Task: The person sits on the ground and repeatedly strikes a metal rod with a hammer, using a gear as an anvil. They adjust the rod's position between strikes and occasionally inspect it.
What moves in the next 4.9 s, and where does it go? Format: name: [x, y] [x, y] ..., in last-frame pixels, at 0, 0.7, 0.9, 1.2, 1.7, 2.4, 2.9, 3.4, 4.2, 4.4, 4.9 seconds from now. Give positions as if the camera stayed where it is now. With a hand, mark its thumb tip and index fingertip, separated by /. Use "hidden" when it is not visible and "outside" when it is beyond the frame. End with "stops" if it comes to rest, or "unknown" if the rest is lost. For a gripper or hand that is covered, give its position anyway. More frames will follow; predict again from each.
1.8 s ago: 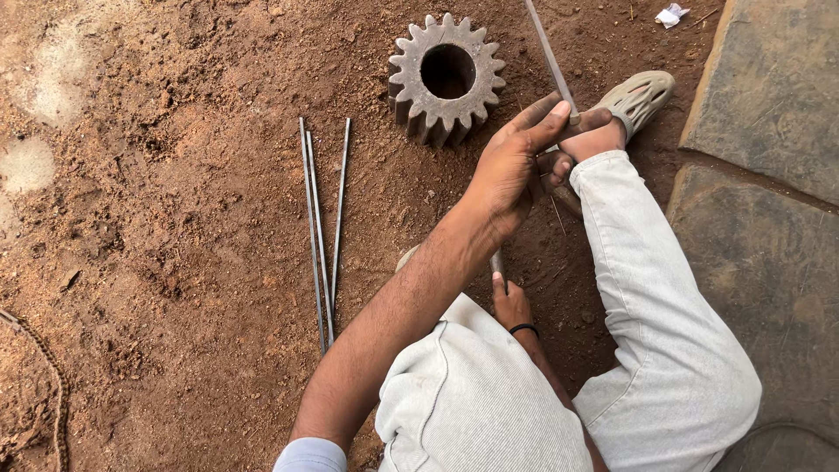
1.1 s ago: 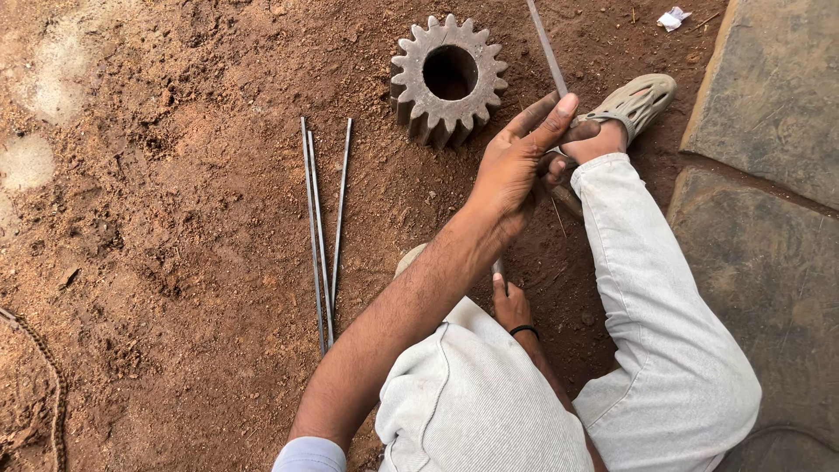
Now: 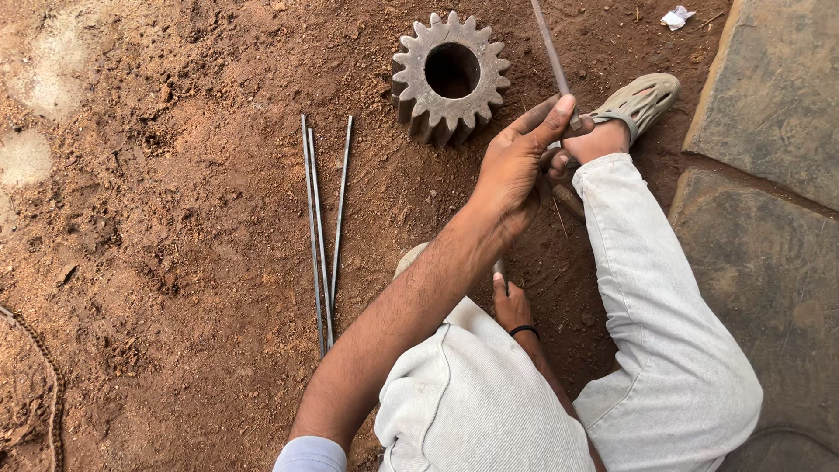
thin metal rod: [553, 60] [551, 60] [542, 68] [542, 68] [543, 72] [546, 66] [518, 76] [426, 202] stops
ball-peen hammer with wooden handle: [499, 266] [499, 266] [499, 265] [499, 263] [500, 266] [500, 266] [498, 249] [494, 245] [538, 115] [508, 102] [511, 104]
left hand: [563, 103]/[569, 102] [562, 103]/[563, 101] [554, 112]/[553, 113] [554, 108]/[549, 115] [557, 106]/[553, 103] [556, 98]/[556, 94] [521, 86]/[536, 88] [396, 270]/[406, 268] [391, 275]/[393, 281] [390, 273]/[393, 280] [389, 274]/[393, 289]
right hand: [498, 274]/[494, 299] [498, 274]/[495, 300] [498, 274]/[495, 300] [498, 273]/[495, 300] [498, 274]/[495, 299] [499, 273]/[494, 298] [499, 272]/[497, 298] [495, 268]/[493, 293] [526, 164]/[516, 182] [514, 123]/[519, 145] [511, 131]/[513, 149]

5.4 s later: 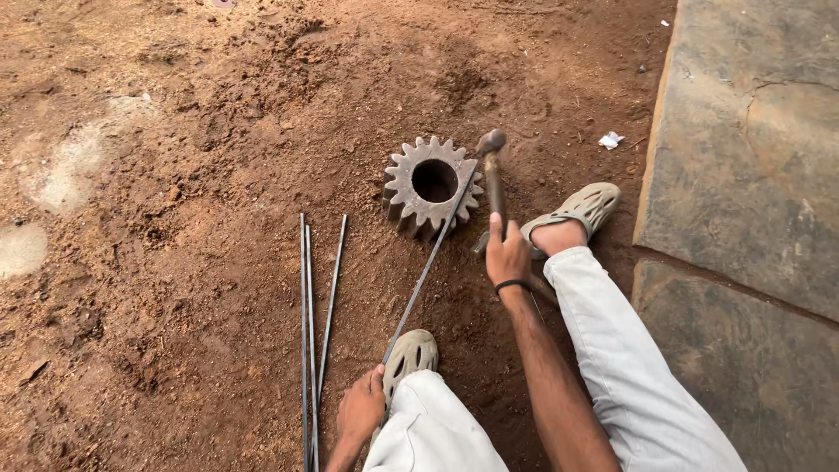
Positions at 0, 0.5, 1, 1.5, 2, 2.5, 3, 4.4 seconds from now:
thin metal rod: [416, 291] [428, 275] [504, 234] [526, 210] [529, 211] [529, 209] [529, 206] [285, 314]
ball-peen hammer with wooden handle: [496, 187] [499, 283] [484, 336] [483, 340] [484, 343] [485, 348] [485, 349] [481, 324]
left hand: [379, 369]/[380, 379] [394, 333]/[397, 346] [486, 261]/[501, 258] [523, 226]/[546, 222] [523, 228]/[542, 225] [522, 228]/[539, 222] [526, 227]/[535, 223] [308, 373]/[306, 378]
right hand: [495, 217]/[497, 232] [510, 213]/[521, 226] [513, 237]/[526, 244] [514, 258]/[524, 259] [515, 270]/[522, 266] [530, 279]/[528, 269] [519, 246]/[526, 258] [516, 234]/[524, 244]

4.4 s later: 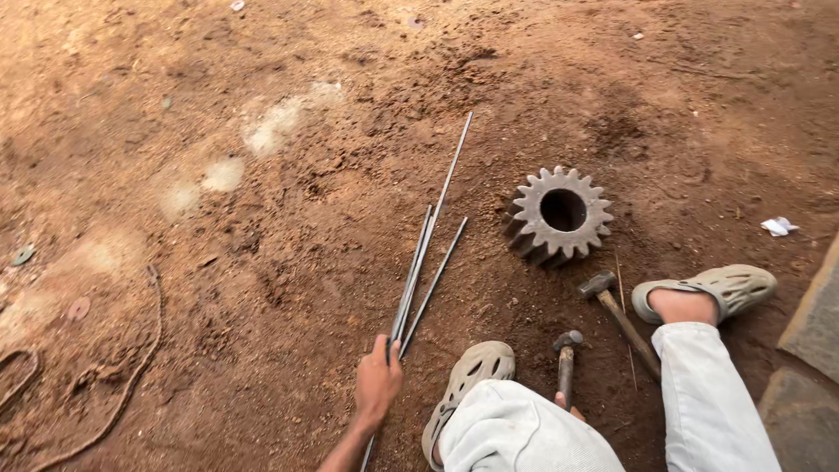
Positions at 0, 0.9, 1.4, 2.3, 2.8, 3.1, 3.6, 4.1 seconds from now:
thin metal rod: [414, 275] [364, 319] stops
thin metal rod: [404, 304] [385, 361] [399, 346] [441, 312] [484, 333] [477, 336] [480, 336] [485, 333]
ball-peen hammer with wooden handle: [565, 371] [570, 368] [567, 372] [566, 377] [565, 378] [573, 359] [574, 258] [591, 258]
left hand: [396, 344]/[393, 349] [376, 422]/[367, 413] [383, 420]/[377, 406] [401, 408]/[400, 396] [420, 415]/[420, 411] [411, 413]/[407, 416] [415, 415]/[413, 423] [423, 422]/[419, 432]
right hand: [633, 293]/[639, 307] [628, 287]/[635, 303] [637, 291]/[645, 308] [638, 287]/[646, 306] [641, 282]/[648, 302] [638, 282]/[638, 304] [573, 281]/[573, 304] [589, 282]/[580, 305]

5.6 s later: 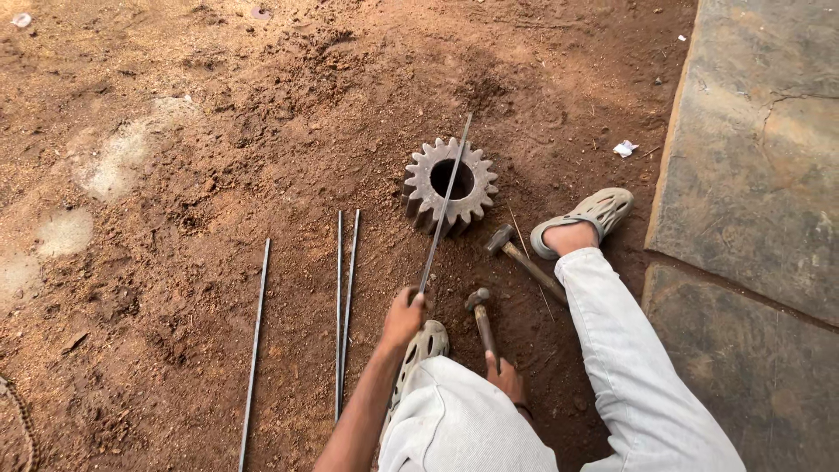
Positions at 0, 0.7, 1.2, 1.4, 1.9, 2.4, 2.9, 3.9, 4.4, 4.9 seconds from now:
thin metal rod: [439, 229] [462, 187] [451, 193] [435, 243] [466, 97] [351, 200] [411, 279] [412, 305] stops
ball-peen hammer with wooden handle: [485, 328] [482, 325] [483, 325] [482, 324] [481, 320] [478, 315] [480, 320] [479, 210] [479, 219] [467, 229]
left hand: [420, 297]/[421, 302] [458, 270]/[467, 269] [420, 317]/[417, 318] [414, 349]/[408, 341] [420, 201]/[428, 215] [355, 204]/[361, 192] [376, 347]/[375, 350] [378, 393]/[368, 394] [381, 402]/[375, 392] [382, 404]/[377, 401]
right hand: [542, 215]/[543, 238] [544, 216]/[546, 238] [543, 216]/[546, 236] [543, 216]/[546, 235] [543, 214]/[545, 232] [540, 214]/[544, 230] [543, 215]/[545, 231] [474, 236]/[485, 246] [478, 245]/[487, 258] [470, 248]/[479, 257]

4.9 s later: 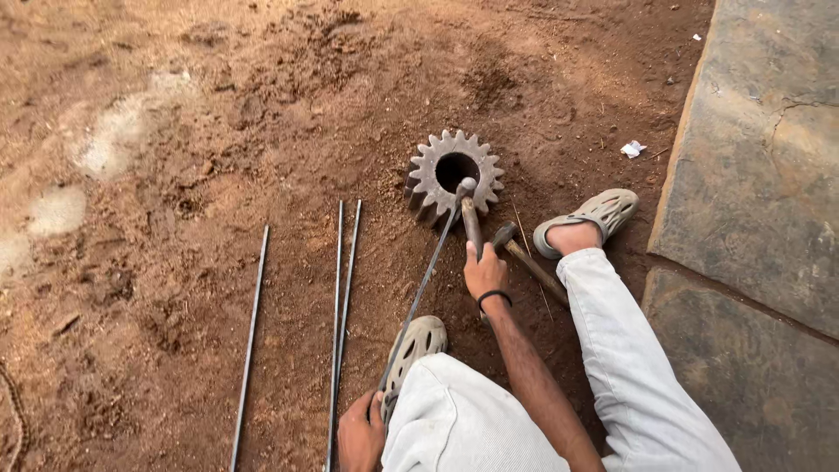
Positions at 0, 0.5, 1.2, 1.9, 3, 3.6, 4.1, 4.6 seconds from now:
thin metal rod: [418, 299] [438, 224] [456, 173] [458, 235] [532, 168] [489, 193] [491, 163] [488, 170]
ball-peen hammer with wooden handle: [472, 223] [482, 328] [480, 326] [479, 326] [484, 344] [481, 334] [505, 271] [521, 219]
left hand: [377, 395]/[373, 392] [425, 273]/[420, 276] [442, 261]/[426, 254] [426, 320]/[429, 313] [545, 216]/[558, 212] [476, 276]/[484, 275] [454, 257]/[455, 273] [448, 272]/[451, 288]
right hand: [474, 243]/[481, 252] [546, 216]/[549, 233] [546, 215]/[548, 233] [545, 216]/[547, 234] [547, 224]/[548, 242] [540, 225]/[540, 244] [502, 301]/[495, 310] [507, 239]/[504, 248]

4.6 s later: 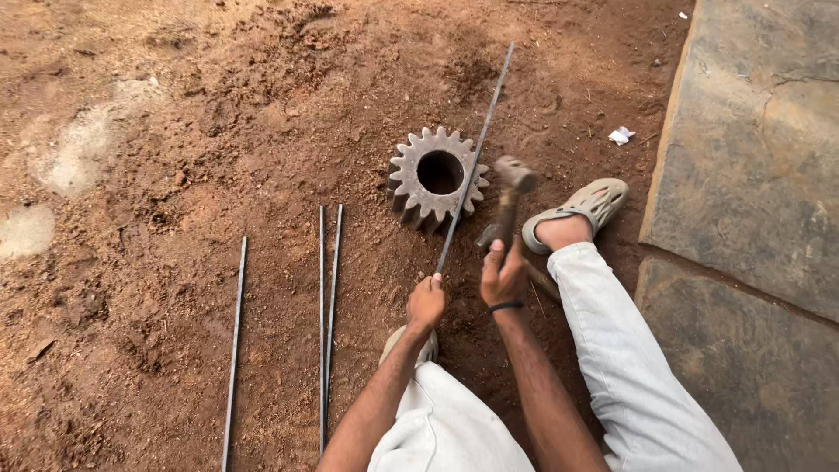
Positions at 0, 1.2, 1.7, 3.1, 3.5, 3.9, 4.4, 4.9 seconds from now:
thin metal rod: [472, 165] [463, 196] [457, 211] [440, 241] [437, 250] [434, 253] [432, 258] [430, 268]
ball-peen hammer with wooden handle: [507, 216] [486, 197] [521, 209] [513, 181] [521, 184] [525, 179] [539, 195] [516, 210]
left hand: [436, 273]/[440, 289] [417, 302]/[419, 312] [401, 317]/[403, 335] [381, 354]/[382, 379] [376, 363]/[376, 389] [371, 370]/[373, 385] [366, 381]/[366, 396] [366, 388]/[368, 411]
right hand: [494, 238]/[492, 246] [484, 232]/[493, 246] [506, 232]/[506, 236] [507, 213]/[509, 229] [511, 221]/[511, 230] [517, 215]/[518, 229] [522, 227]/[516, 233] [502, 233]/[503, 232]

